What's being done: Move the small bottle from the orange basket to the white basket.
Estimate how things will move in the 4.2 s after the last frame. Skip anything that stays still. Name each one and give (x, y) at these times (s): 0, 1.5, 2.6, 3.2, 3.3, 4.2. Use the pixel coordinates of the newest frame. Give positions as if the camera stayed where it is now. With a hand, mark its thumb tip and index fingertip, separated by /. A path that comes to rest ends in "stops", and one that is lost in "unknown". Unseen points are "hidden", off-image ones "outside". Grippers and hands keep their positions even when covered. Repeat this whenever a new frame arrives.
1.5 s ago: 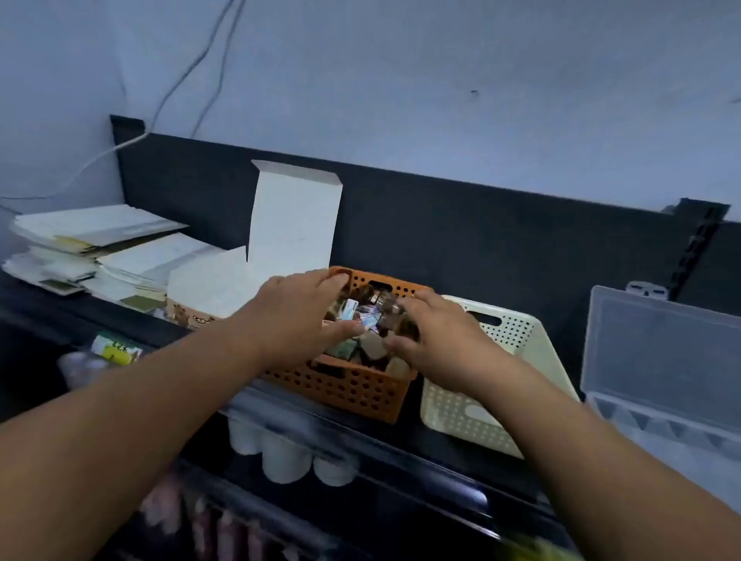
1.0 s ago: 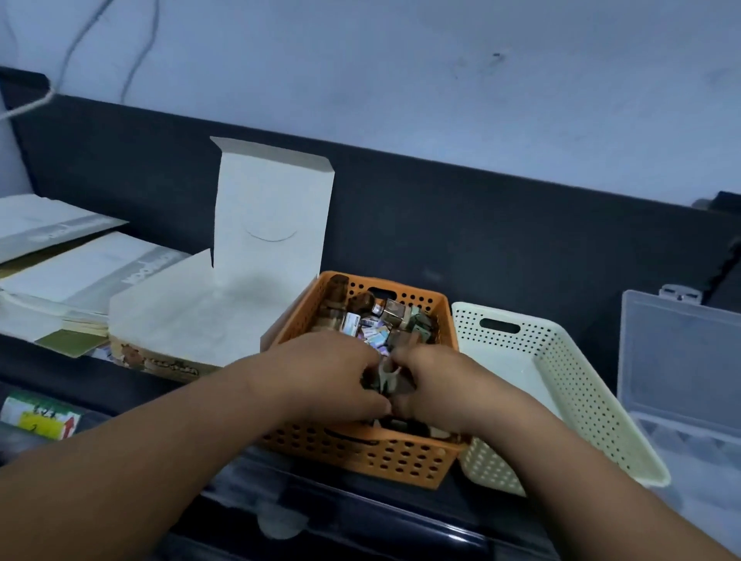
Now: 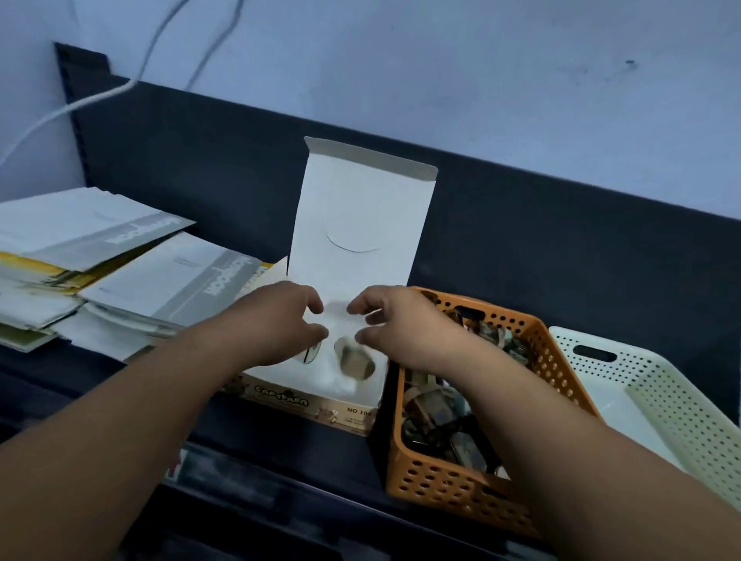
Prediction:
brown translucent pencil sharpener: (310, 349) hidden (257, 344) stops
green-capped pencil sharpener: hidden (322, 305) (295, 320) stops
smoky translucent pencil sharpener: hidden (365, 324) (335, 356) stops
olive translucent pencil sharpener: hidden hidden hidden (450, 351) (419, 333) hidden
dark brown pencil sharpener: hidden hidden (511, 439) (495, 332) (455, 316) hidden
left hand: (329, 324)/(325, 305) (342, 328)/(338, 275) (489, 455)/(499, 435) (477, 327)/(465, 342) (436, 297)/(423, 315) (509, 400)/(508, 362)
right hand: (356, 332)/(345, 308) (357, 298)/(366, 308) (511, 451)/(485, 425) (491, 348)/(484, 321) (459, 326)/(452, 300) (506, 392)/(496, 369)

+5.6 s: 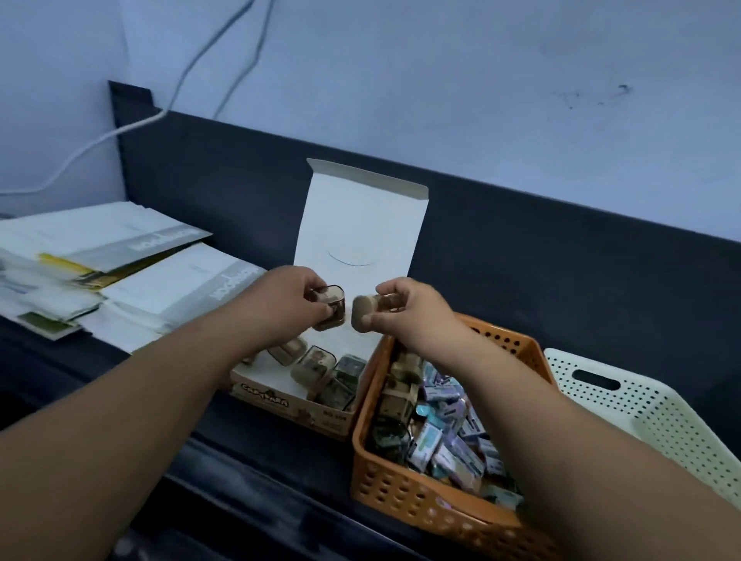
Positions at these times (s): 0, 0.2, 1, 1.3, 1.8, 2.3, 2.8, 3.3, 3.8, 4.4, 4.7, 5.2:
tan-capped pencil sharpener: (372, 311) (367, 315) (349, 329) stops
blue and purple wrapped erasers: hidden hidden hidden (424, 438) (466, 394) (612, 397) (636, 495) stops
purple wrapped erasers: hidden hidden hidden hidden hidden hidden hidden (451, 412) (503, 359) (567, 407) (599, 432) (599, 432)
blue wrapped erasers: hidden hidden hidden hidden hidden hidden hidden hidden hidden hidden (436, 446) (500, 396)
left hand: (333, 304)/(334, 286) (343, 307)/(334, 271) (420, 378)/(420, 344) (416, 381)/(422, 363) (409, 374)/(412, 322) (409, 379)/(418, 341) (407, 376)/(413, 333) (405, 380)/(410, 323) (406, 383)/(415, 337) (408, 379)/(421, 347) (406, 377)/(418, 343) (406, 376)/(422, 349)
right hand: (356, 318)/(372, 288) (380, 317)/(387, 288) (441, 433)/(429, 414) (422, 459)/(410, 412) (463, 400)/(472, 384) (608, 388)/(616, 379) (537, 392)/(529, 365) (453, 429)/(435, 386) (497, 377)/(505, 361) (451, 405)/(452, 379) (418, 455)/(426, 429) (505, 402)/(500, 369)

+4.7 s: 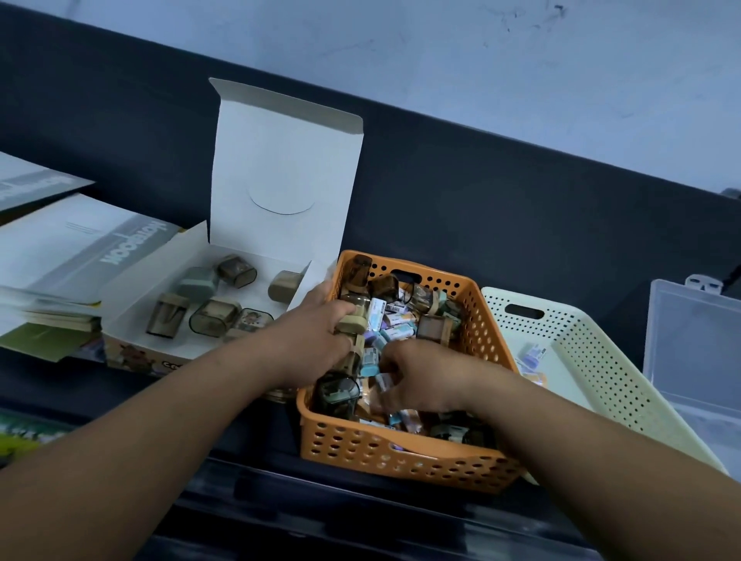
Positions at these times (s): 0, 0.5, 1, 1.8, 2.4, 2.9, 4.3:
blue wrapped erasers: (387, 393) (447, 337) (550, 325) hidden hidden hidden hidden
blue and orange wrapped erasers: hidden hidden hidden (376, 386) (394, 372) (506, 312) hidden
purple wrapped erasers: (416, 367) (416, 367) (416, 367) (416, 367) (416, 367) (416, 367) (383, 378)
right hand: (370, 405)/(376, 378) (452, 342)/(445, 311) (541, 326)/(554, 308) (387, 409)/(373, 368) (385, 383)/(370, 373) (503, 312)/(498, 317) (393, 396)/(380, 368)

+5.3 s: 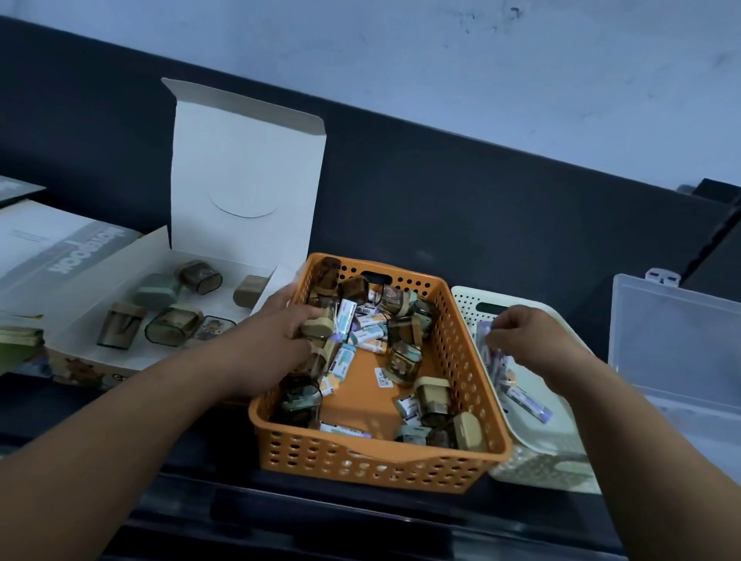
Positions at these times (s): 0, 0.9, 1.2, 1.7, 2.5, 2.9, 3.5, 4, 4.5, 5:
pastel wrapped erasers: (343, 361) (343, 357) (343, 357) (353, 341) (499, 367) hidden hidden hidden hidden hidden
purple wrapped erasers: hidden hidden hidden hidden (372, 349) (362, 327) (334, 334) (358, 350) (360, 322) (500, 308)
left hand: (316, 336)/(331, 301) (320, 337)/(313, 280) (316, 337)/(305, 277) (315, 334)/(308, 278) (313, 342)/(312, 282) (312, 337)/(317, 288) (314, 335)/(306, 275) (314, 333)/(308, 276) (312, 335)/(321, 291) (318, 337)/(324, 285)
right hand: (492, 336)/(492, 336) (363, 364)/(339, 323) (355, 363)/(330, 349) (355, 345)/(348, 339) (489, 323)/(498, 305) (357, 340)/(350, 314) (332, 357)/(333, 323) (374, 369)/(348, 342) (369, 338)/(355, 330) (498, 326)/(492, 314)

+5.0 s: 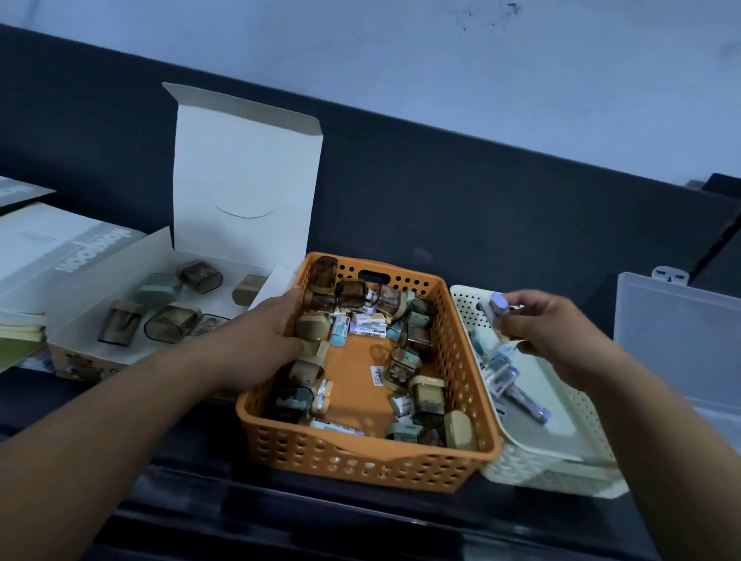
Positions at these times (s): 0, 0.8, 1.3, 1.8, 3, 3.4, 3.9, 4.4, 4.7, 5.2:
brown translucent pencil sharpener: (401, 368) (409, 363) (297, 289) (154, 281) hidden hidden hidden hidden hidden hidden
tan-capped pencil sharpener: (427, 394) (427, 394) (435, 403) (228, 285) hidden hidden hidden hidden hidden hidden
brown translucent pencil sharpener: hidden hidden hidden (299, 370) (324, 369) (383, 335) (383, 322) (263, 266) (226, 299) hidden
green-capped pencil sharpener: (292, 404) (292, 404) (292, 404) (292, 404) (292, 404) (258, 365) (218, 320) (182, 278) (189, 291) (155, 291)
left hand: (310, 334)/(319, 283) (397, 372)/(407, 370) (306, 311)/(314, 299) (163, 283)/(152, 258) (305, 335)/(320, 298) (300, 403)/(342, 401) (307, 403)/(330, 407) (162, 272)/(190, 262) (163, 284)/(181, 259) (308, 335)/(296, 305)
right hand: (494, 325)/(489, 313) (432, 366)/(419, 333) (418, 411)/(403, 387) (216, 303)/(216, 249) (331, 388)/(296, 356) (370, 368)/(370, 333) (371, 352)/(367, 316) (247, 294)/(247, 244) (226, 296)/(225, 236) (333, 421)/(308, 401)

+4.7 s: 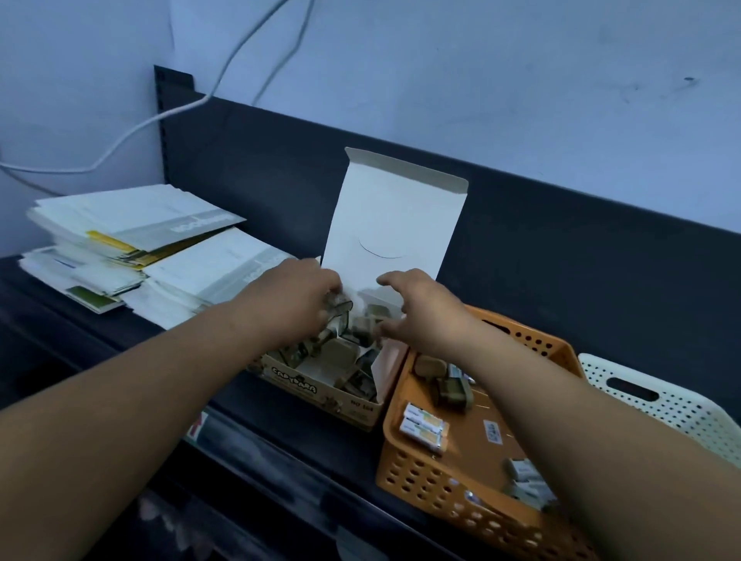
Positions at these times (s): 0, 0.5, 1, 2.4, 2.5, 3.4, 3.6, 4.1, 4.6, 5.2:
green-capped pencil sharpener: (337, 315) (311, 310) (311, 310) (311, 310) (311, 310) (311, 310) (311, 310) (311, 310) (311, 310) hidden
white wrapped erasers: (420, 434) (420, 434) (437, 451) (623, 443) hidden hidden hidden hidden hidden hidden
blue and purple wrapped erasers: (537, 478) (537, 478) (537, 478) (537, 478) (537, 478) (519, 451) (544, 399) (638, 445) hidden hidden
olive translucent pencil sharpener: (454, 392) (454, 392) (454, 392) (454, 392) (454, 392) (454, 392) (454, 392) (454, 392) (443, 357) (427, 307)
dark brown pencil sharpener: hidden hidden hidden (539, 403) (539, 403) (539, 403) (539, 403) (539, 403) (506, 368) (461, 319)
left hand: (326, 307)/(340, 288) (439, 376)/(426, 344) (438, 373)/(434, 333) (454, 365)/(436, 336) (450, 367)/(434, 340) (441, 363)/(435, 336) (441, 364)/(435, 341) (445, 370)/(438, 335) (472, 404)/(471, 397) (430, 328)/(452, 292)
right hand: (371, 325)/(375, 273) (457, 467)/(431, 439) (463, 462)/(422, 447) (626, 423)/(631, 402) (595, 415)/(593, 374) (510, 463)/(500, 448) (532, 400)/(538, 389) (627, 406)/(630, 390) (522, 405)/(514, 390) (465, 334)/(459, 303)

